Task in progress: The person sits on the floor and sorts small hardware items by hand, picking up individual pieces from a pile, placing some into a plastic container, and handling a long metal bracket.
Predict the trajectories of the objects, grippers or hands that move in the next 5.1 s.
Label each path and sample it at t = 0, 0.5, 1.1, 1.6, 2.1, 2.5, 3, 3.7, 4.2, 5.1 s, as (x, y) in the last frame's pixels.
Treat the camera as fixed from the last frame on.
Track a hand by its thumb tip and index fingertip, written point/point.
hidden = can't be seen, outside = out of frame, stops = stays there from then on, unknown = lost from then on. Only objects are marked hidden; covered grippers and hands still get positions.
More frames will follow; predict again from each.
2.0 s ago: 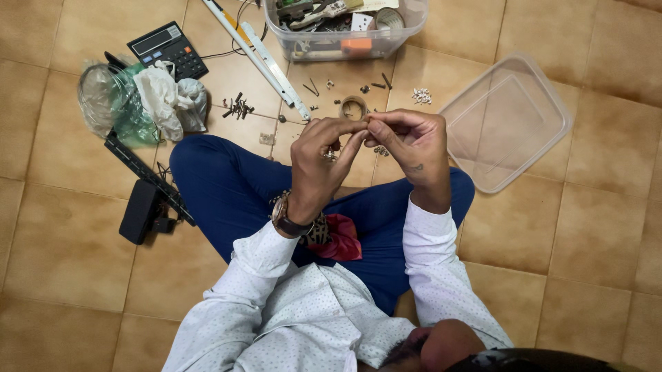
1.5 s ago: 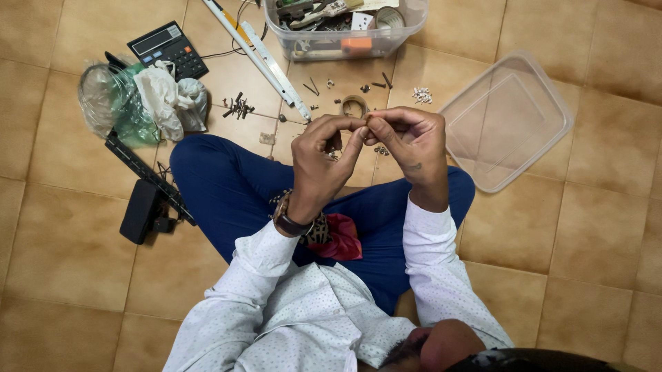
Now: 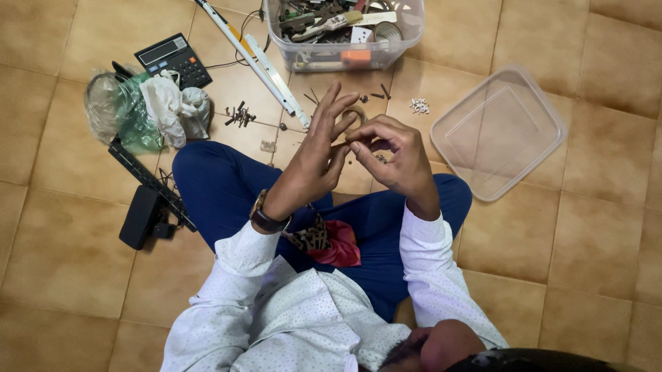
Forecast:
left hand: (347, 147)/(352, 94) (334, 137)/(341, 119) (348, 140)/(347, 130) (347, 135)/(344, 131) (347, 138)/(344, 134) (346, 138)/(342, 137) (351, 139)/(333, 132) (353, 140)/(329, 136) (352, 140)/(328, 138) (353, 139)/(330, 129)
right hand: (354, 144)/(351, 136) (365, 130)/(360, 127) (364, 131)/(359, 127) (363, 138)/(359, 130) (362, 142)/(358, 132) stops

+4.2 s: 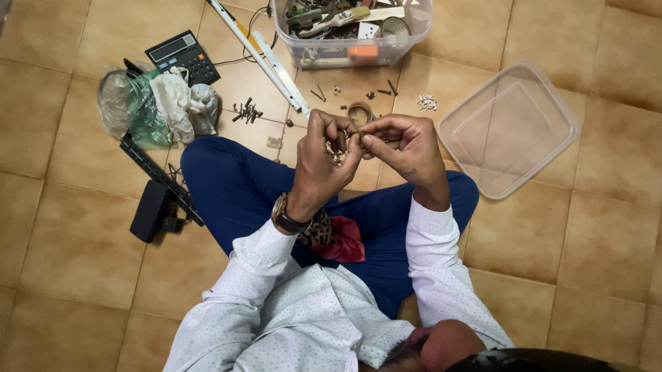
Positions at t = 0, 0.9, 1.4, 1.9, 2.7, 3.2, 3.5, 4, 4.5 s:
small rusty bolt: (359, 135) (358, 134) (359, 134) (349, 122) stops
left hand: (358, 136)/(334, 134) (359, 135)/(336, 125) (356, 133)/(331, 123) (346, 127)/(326, 107) (339, 121)/(339, 120) stops
right hand: (367, 139)/(363, 129) (366, 141)/(365, 128) (364, 136)/(366, 128) (354, 122)/(352, 119) (356, 124)/(355, 108) (354, 126)/(353, 118) stops

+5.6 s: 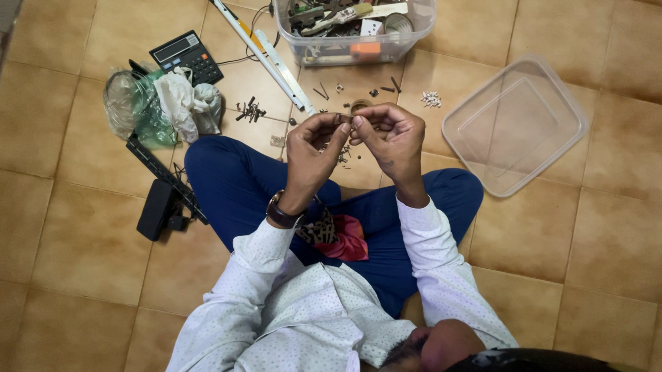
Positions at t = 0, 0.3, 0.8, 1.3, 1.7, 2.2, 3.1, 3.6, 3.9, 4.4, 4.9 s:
small rusty bolt: (351, 121) (350, 122) (351, 125) (359, 130) (362, 132) (318, 106) (268, 69) (263, 77) hidden hidden hidden
long white tube: (259, 56) (259, 56) (259, 56) (259, 56) (259, 56) (259, 56) (255, 32) (254, 35) (326, 62) (299, 90) (282, 76)
left hand: (346, 127)/(346, 118) (346, 127)/(347, 119) (347, 129)/(346, 120) (356, 135)/(353, 126) (360, 135)/(354, 126) (321, 107)/(316, 105) (271, 69)/(267, 73) (266, 78)/(264, 81) (290, 100)/(287, 105) (295, 107)/(289, 110) (285, 95)/(286, 91)
right hand: (358, 118)/(358, 112) (357, 120)/(357, 113) (356, 128)/(357, 117) (364, 131)/(365, 124) (366, 128)/(368, 124) (376, 99)/(376, 85) (303, 90)/(308, 78) (309, 91)/(311, 88) (334, 102)/(337, 94) (309, 102)/(310, 93) (304, 96)/(307, 87)

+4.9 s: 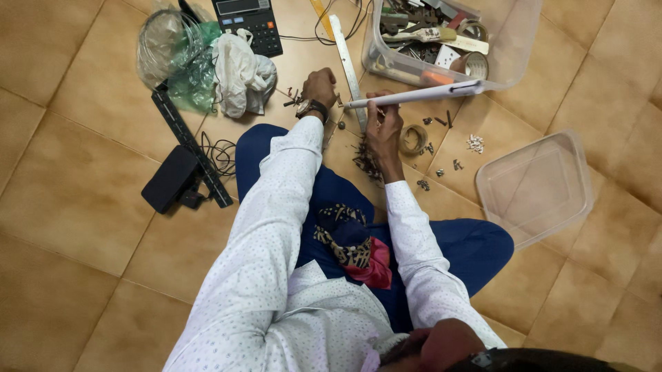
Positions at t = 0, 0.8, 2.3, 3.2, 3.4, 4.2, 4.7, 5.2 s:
long white tube: (412, 95) (381, 100) (370, 94) (377, 92) (369, 92) (379, 98) (378, 99) (383, 96)
left hand: (330, 85)/(331, 82) (341, 99)/(330, 90) (339, 97)/(330, 93) stops
right hand: (371, 102)/(376, 94) (356, 104)/(358, 96) (353, 99)/(354, 92) (354, 100)/(354, 92) (350, 103)/(351, 94) (354, 105)/(353, 97) stops

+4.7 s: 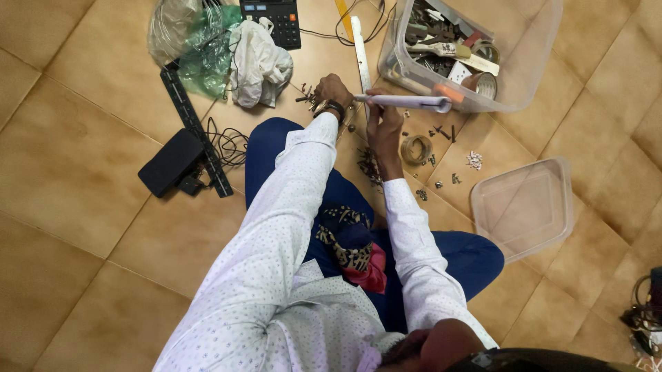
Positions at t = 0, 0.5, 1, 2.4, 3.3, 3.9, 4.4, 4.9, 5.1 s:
small rusty bolt: hidden hidden hidden (449, 113) (518, 194) (542, 218) (537, 236) (523, 233) (518, 232)
long white tube: (401, 101) (406, 99) (409, 96) (503, 182) (485, 198) outside stops
left hand: (346, 94)/(339, 89) (346, 92)/(339, 87) (346, 93)/(339, 88) (438, 104)/(436, 105) (510, 189)/(508, 187) (532, 219)/(535, 202) (533, 237)/(537, 228) (523, 234)/(518, 224) (517, 231)/(509, 224)
right hand: (370, 103)/(370, 95) (372, 100)/(372, 93) (373, 98)/(373, 90) (473, 208)/(474, 201) (454, 208)/(459, 207) (537, 238)/(559, 224) (539, 238)/(544, 232) (529, 235)/(528, 228) (526, 235)/(523, 230)

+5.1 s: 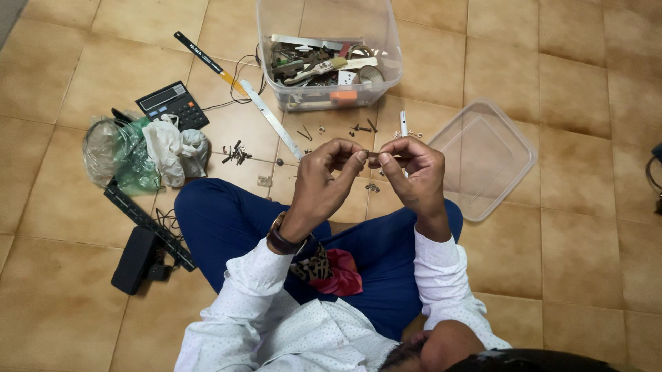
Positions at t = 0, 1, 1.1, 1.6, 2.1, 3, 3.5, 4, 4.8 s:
small rusty bolt: (372, 155) (373, 162) (373, 161) (370, 160) (367, 161) (366, 163) (361, 165) (355, 165) (355, 166)
left hand: (361, 153)/(361, 153) (366, 162)/(365, 161) (365, 162)/(366, 161) (360, 162)/(359, 156) (357, 163)/(355, 158) (360, 174)/(358, 158) (354, 166)/(352, 161) (348, 166)/(344, 163) (346, 167)/(342, 164)
right hand: (382, 155)/(382, 152) (379, 162)/(379, 161) (380, 161)/(378, 162) (379, 158)/(377, 159) (378, 160)/(377, 159) (374, 163)/(373, 161) (365, 166)/(365, 162) stops

